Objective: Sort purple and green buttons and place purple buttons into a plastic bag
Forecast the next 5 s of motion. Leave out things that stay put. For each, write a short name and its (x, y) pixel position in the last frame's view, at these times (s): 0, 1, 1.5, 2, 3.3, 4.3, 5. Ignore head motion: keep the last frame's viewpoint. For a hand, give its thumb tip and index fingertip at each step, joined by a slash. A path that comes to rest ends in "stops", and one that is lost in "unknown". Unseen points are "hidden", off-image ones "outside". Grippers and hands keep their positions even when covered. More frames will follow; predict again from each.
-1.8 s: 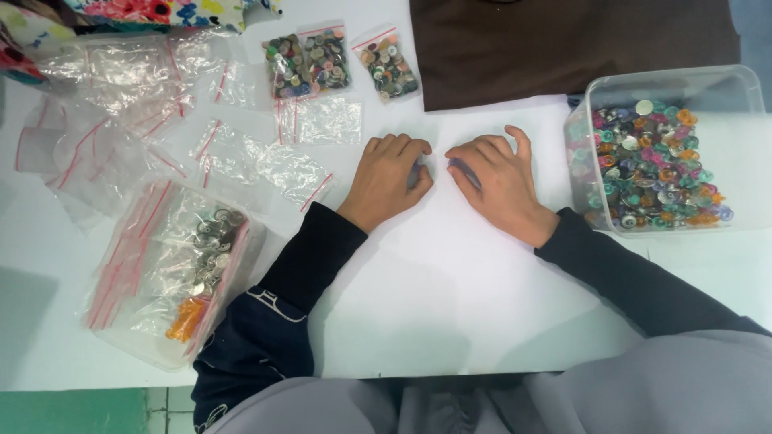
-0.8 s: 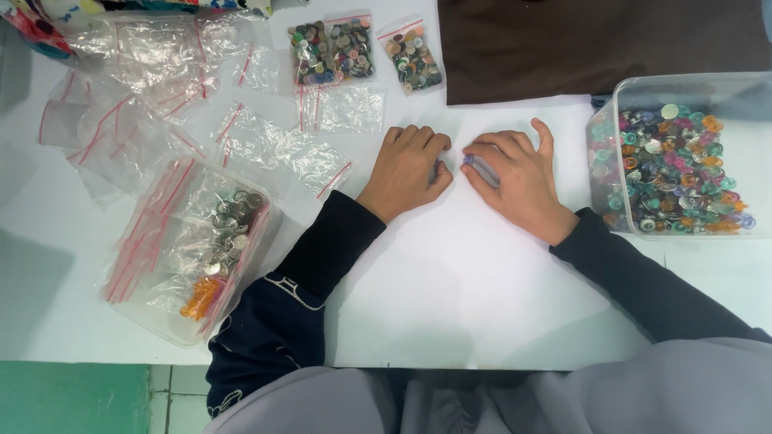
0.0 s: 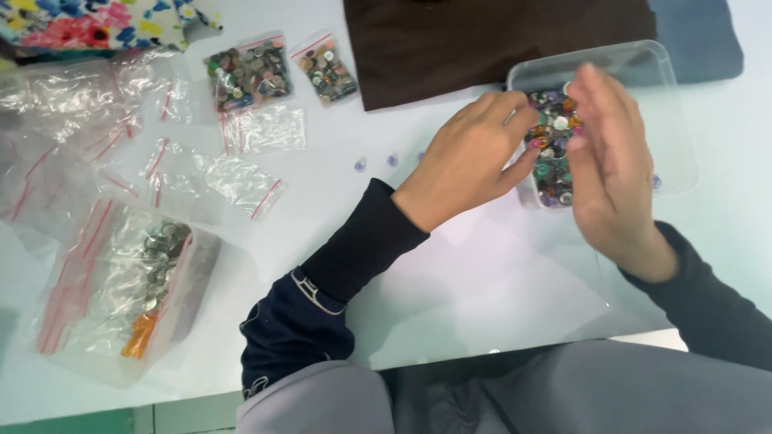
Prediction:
translucent purple button: hidden hidden hidden hidden (436, 146) hidden (427, 160)
translucent purple button: hidden hidden hidden hidden (497, 161) (459, 164) (460, 154)
left hand: (533, 149)/(528, 124) (560, 137)/(570, 126) (564, 114)/(581, 104) (529, 112)/(560, 98) (438, 151)/(443, 148) (418, 174)/(416, 172) (421, 166)/(416, 159)
right hand: (581, 136)/(592, 74) (584, 136)/(572, 127) (615, 110)/(595, 111) (594, 129)/(590, 112) (495, 165)/(484, 156) (453, 165)/(459, 160) (459, 179)/(459, 172)

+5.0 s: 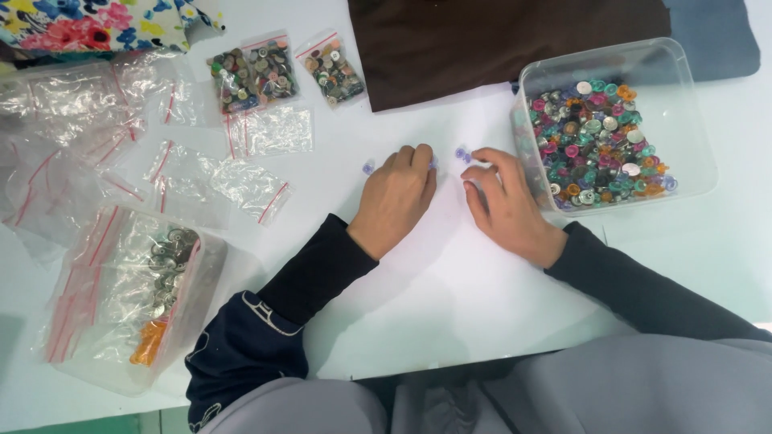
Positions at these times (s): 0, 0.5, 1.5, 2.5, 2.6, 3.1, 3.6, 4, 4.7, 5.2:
translucent purple button: hidden hidden hidden hidden hidden (456, 145) (372, 186) (371, 183) (368, 180) (367, 177)
translucent purple button: hidden hidden hidden hidden hidden (512, 189) (411, 184) (406, 172) stops
left hand: (428, 171)/(422, 164) (554, 134)/(573, 121) (585, 107)/(587, 103) (555, 106)/(567, 123) (572, 107)/(576, 115) (469, 144)/(454, 151) (371, 195)/(369, 182) (372, 187)/(370, 176) (383, 186)/(385, 172) (557, 121)/(570, 114)
right hand: (466, 183)/(467, 177) (608, 130)/(587, 111) (622, 138)/(612, 115) (644, 116)/(626, 100) (629, 126)/(607, 118) (516, 195)/(508, 182) (409, 189)/(404, 173) (403, 177)/(401, 157) (415, 195)/(412, 174) (592, 151)/(599, 111)

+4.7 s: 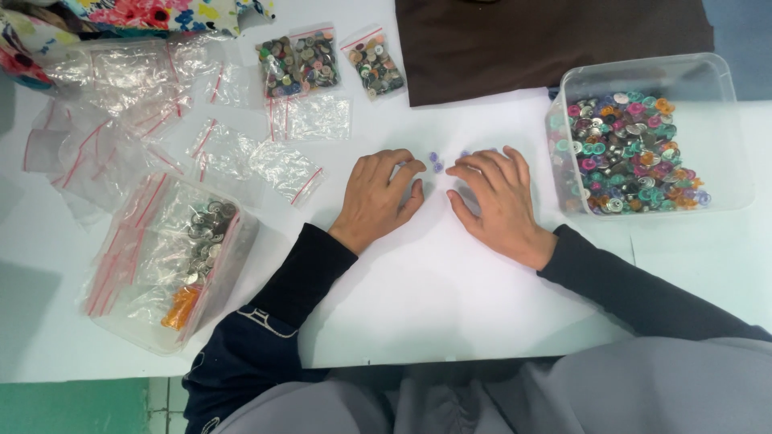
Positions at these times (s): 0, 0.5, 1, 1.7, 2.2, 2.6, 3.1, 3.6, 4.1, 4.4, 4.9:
translucent purple button: hidden hidden hidden hidden hidden hidden hidden (480, 124) (362, 182) (363, 179) (364, 174)
translucent purple button: hidden hidden hidden hidden hidden hidden hidden (599, 121) (379, 170) stops
left hand: (418, 179)/(423, 166) (600, 128)/(615, 122) (572, 150)/(591, 142) (612, 118)/(642, 93) (609, 127)/(647, 93) (574, 128)/(628, 110) (630, 127)/(653, 109) (480, 132)/(491, 116) (369, 188)/(365, 175) (373, 181)/(373, 171) (342, 184)/(336, 165)
right hand: (449, 191)/(449, 170) (632, 160)/(642, 121) (620, 173)/(618, 126) (672, 136)/(659, 102) (637, 185)/(630, 164) (642, 159)/(639, 155) (677, 131)/(657, 116) (586, 134)/(598, 115) (387, 172)/(382, 166) (378, 171)/(373, 159) (380, 172)/(374, 161)

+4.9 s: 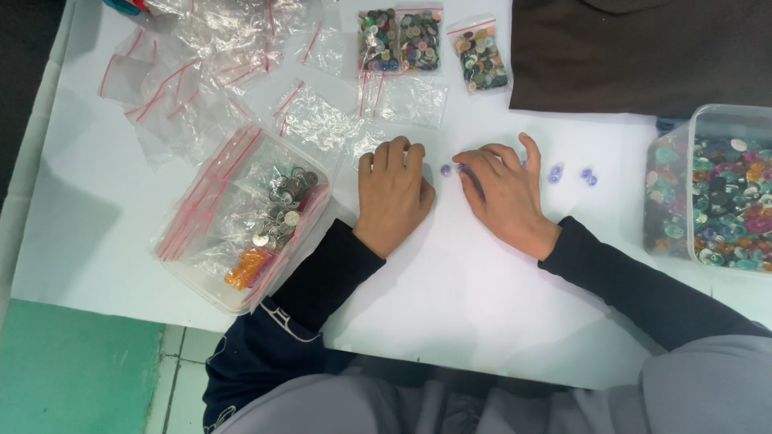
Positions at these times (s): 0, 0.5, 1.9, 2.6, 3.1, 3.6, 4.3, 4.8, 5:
small clear zip bag with red seal: (367, 146) (365, 157) (475, 194) (448, 199) (453, 204) (454, 207) (447, 199) (410, 164) (410, 166)
left hand: (417, 176)/(418, 156) (415, 161)/(421, 146) (463, 189)/(477, 188) (460, 175)/(457, 170) (475, 192)/(471, 170) (455, 178)/(479, 165) (450, 173)/(476, 174) (382, 130)/(429, 114) (384, 133)/(431, 118)
right hand: (462, 173)/(457, 159) (474, 171)/(458, 155) (504, 170)/(497, 176) (482, 184)/(473, 166) (470, 191)/(473, 178) (474, 192)/(472, 185) (470, 199)/(471, 186) (452, 182)/(437, 169) (452, 184)/(438, 181)

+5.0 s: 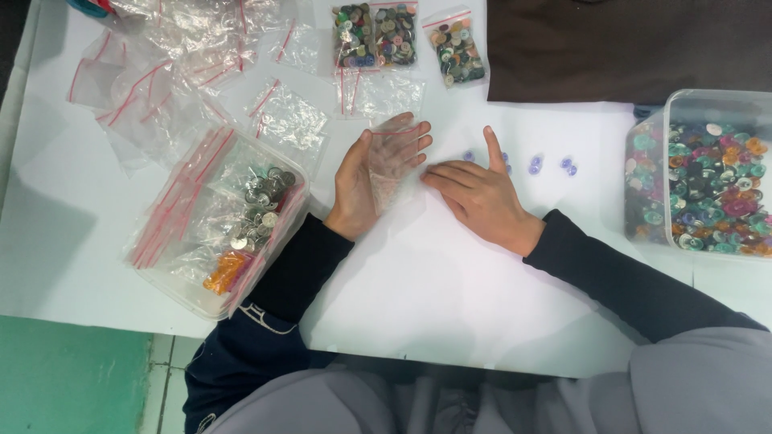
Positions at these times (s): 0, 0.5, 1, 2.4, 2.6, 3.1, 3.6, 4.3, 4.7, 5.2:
small clear zip bag with red seal: (393, 165) (434, 198) (427, 196) (427, 198) (427, 198) (426, 195) (441, 206) (443, 197) (445, 166) (465, 130)
left hand: (364, 133)/(412, 116) (443, 179)/(459, 165) (435, 168)/(461, 161) (427, 154)/(461, 167) (428, 154)/(462, 169) (426, 154)/(461, 169) (452, 179)/(470, 178) (446, 171)/(470, 163) (424, 132)/(460, 128) (445, 89)/(488, 94)
right hand: (437, 181)/(422, 179) (470, 165)/(467, 152) (470, 179)/(457, 169) (463, 180)/(464, 169) (469, 175)/(466, 168) (462, 179)/(460, 172) (489, 168)/(480, 159) (477, 190)/(477, 173) (508, 177)/(513, 149) (502, 183)/(490, 172)

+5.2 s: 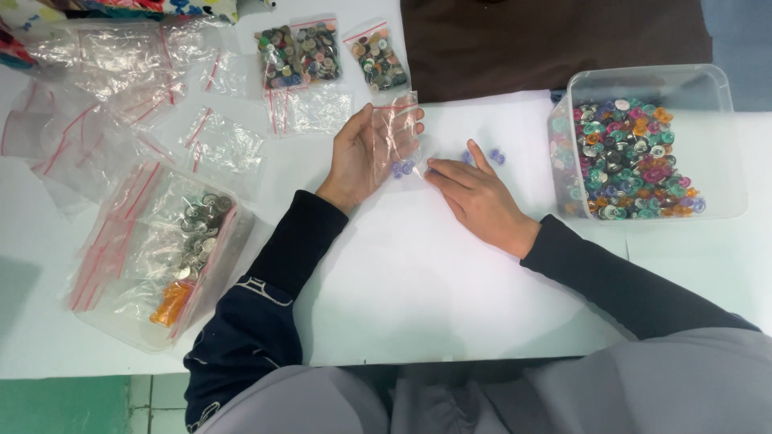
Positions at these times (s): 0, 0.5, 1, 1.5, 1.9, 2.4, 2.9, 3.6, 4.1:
small clear zip bag with red seal: (396, 140) (410, 159) (429, 205) (425, 176) (407, 157) (408, 158) (414, 160) (405, 158) (406, 158)
left hand: (368, 104)/(412, 103) (390, 121)/(426, 129) (440, 174)/(456, 179) (418, 137)/(446, 144) (386, 120)/(423, 116) (392, 121)/(428, 123) (398, 123)/(434, 132) (387, 121)/(423, 120) (387, 120)/(424, 120)
right hand: (438, 186)/(426, 177) (449, 179)/(446, 171) (461, 176)/(462, 167) (471, 161)/(468, 135) (463, 169)/(443, 161) (449, 178)/(443, 174) (450, 177)/(444, 168) (448, 186)/(425, 179) (445, 184)/(436, 181)

